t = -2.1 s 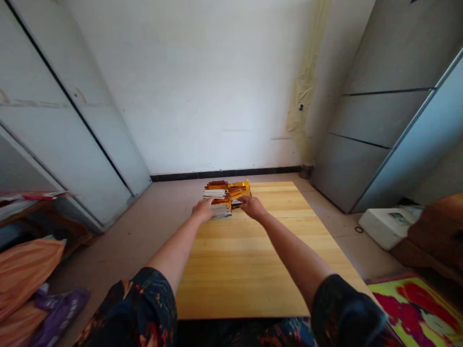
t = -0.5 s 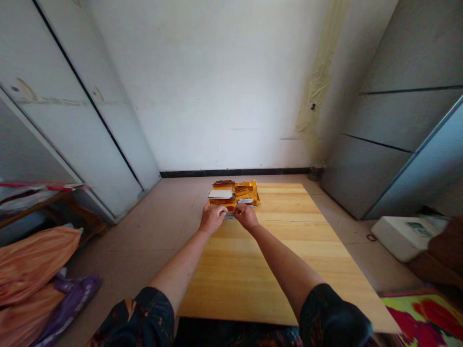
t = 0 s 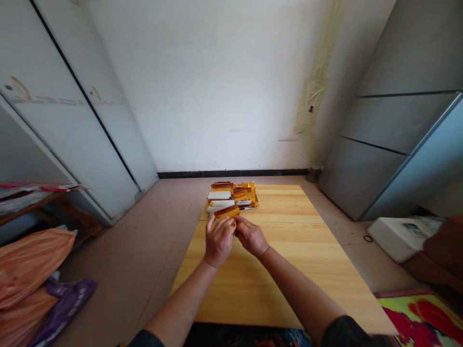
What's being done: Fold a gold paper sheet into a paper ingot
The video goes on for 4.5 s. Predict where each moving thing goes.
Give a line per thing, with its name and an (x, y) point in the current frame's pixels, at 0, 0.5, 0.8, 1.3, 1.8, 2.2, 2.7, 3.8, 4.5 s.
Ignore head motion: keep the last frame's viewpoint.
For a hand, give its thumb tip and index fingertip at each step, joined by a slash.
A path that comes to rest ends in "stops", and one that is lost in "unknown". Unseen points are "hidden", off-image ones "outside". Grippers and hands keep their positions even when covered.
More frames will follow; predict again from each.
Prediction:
gold foil paper sheet with white back: (227, 214) (256, 251) (255, 246) (258, 246) (261, 246) (258, 239) stops
left hand: (232, 230)/(237, 233) (260, 269)/(263, 270) (247, 247)/(246, 252) (251, 249)/(247, 243) (253, 264)/(260, 259) (263, 262)/(266, 247) (258, 264)/(261, 253) (253, 241)/(252, 225) (251, 243)/(255, 245)
right hand: (237, 230)/(234, 231) (268, 265)/(262, 266) (270, 248)/(268, 241) (268, 243)/(268, 236) (270, 240)/(265, 225) (266, 239)/(263, 227) (268, 257)/(263, 251) (272, 237)/(274, 241) (268, 232)/(270, 237)

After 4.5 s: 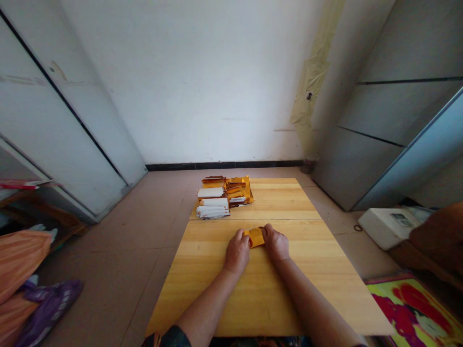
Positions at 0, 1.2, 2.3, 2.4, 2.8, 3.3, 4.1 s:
gold foil paper sheet with white back: (255, 237) (252, 237) (255, 237) (258, 237) (270, 241) (262, 240) (265, 238)
left hand: (246, 241)/(250, 243) (247, 239)/(247, 243) (248, 240)/(250, 240) (251, 240)/(253, 240) (262, 244)/(265, 241) (261, 250)/(262, 239) (256, 247)/(261, 240)
right hand: (263, 229)/(265, 233) (263, 231)/(262, 232) (267, 248)/(262, 243) (270, 249)/(265, 244) (282, 253)/(277, 249) (267, 251)/(264, 240) (263, 270)/(260, 246)

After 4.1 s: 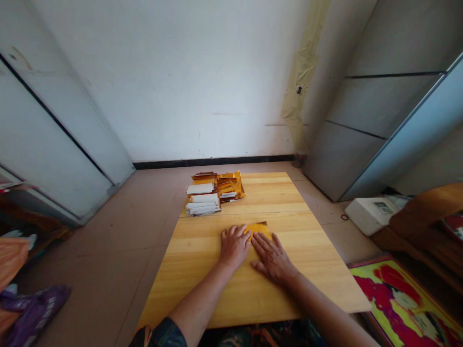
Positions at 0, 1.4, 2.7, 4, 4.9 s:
left hand: (248, 241)/(252, 233) (256, 249)/(251, 242) (245, 234)/(248, 233) (246, 232)/(248, 231) (252, 242)/(254, 242)
right hand: (254, 262)/(252, 240) (266, 246)/(268, 248) (264, 228)/(262, 233) (264, 227)/(265, 230) (257, 240)/(256, 241)

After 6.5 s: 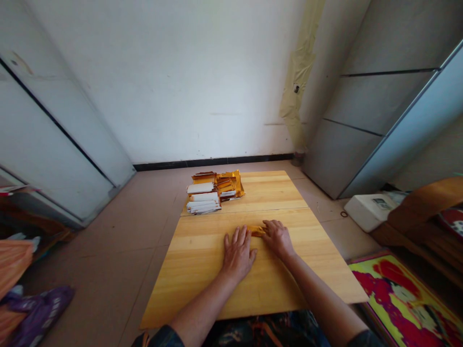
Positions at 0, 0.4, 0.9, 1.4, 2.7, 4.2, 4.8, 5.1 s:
left hand: (252, 248)/(251, 230) (249, 248)/(248, 227) (246, 246)/(247, 225) (244, 245)/(249, 233) (247, 241)/(251, 239) (245, 233)/(244, 233) (245, 231)/(243, 232) (243, 231)/(243, 233)
right hand: (265, 232)/(262, 222) (267, 233)/(261, 226) (267, 233)/(260, 227) (265, 235)/(259, 233) (266, 240)/(261, 235) (265, 233)/(268, 234) stops

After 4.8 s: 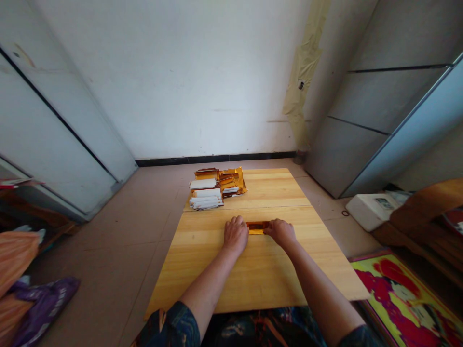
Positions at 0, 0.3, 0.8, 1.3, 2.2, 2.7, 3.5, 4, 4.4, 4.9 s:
left hand: (247, 227)/(245, 229) (245, 227)/(245, 230) (252, 231)/(253, 233) (251, 240)/(253, 242) (250, 243)/(253, 237) (251, 238)/(252, 239) (247, 234)/(246, 233) (242, 233)/(245, 233) stops
right hand: (267, 230)/(269, 230) (267, 230)/(269, 230) (267, 228)/(269, 228) (268, 228)/(266, 232) (273, 233)/(271, 234) (262, 233)/(256, 233) (263, 231)/(258, 232) (269, 232)/(263, 232) (260, 229)/(259, 229) (270, 228)/(268, 217)

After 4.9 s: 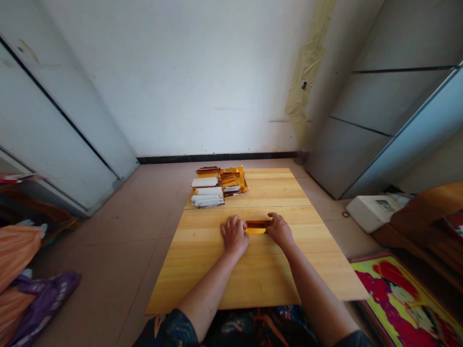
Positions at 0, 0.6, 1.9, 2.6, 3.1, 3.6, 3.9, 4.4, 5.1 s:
gold foil paper sheet with white back: (256, 227) (256, 224) (259, 238) (258, 232) stops
left hand: (241, 234)/(245, 229) (244, 232)/(246, 220) (253, 251)/(252, 226) (246, 248)/(249, 239) (247, 244)/(247, 237) (244, 238)/(246, 234) (246, 233)/(247, 229) (239, 229)/(248, 231) (241, 229)/(249, 230)
right hand: (270, 228)/(268, 217) (269, 228)/(267, 226) (276, 247)/(264, 238) (271, 237)/(263, 230) (264, 230)/(262, 224) (263, 231)/(265, 226) (264, 233)/(263, 221) (270, 236)/(262, 228) (271, 234)/(264, 229)

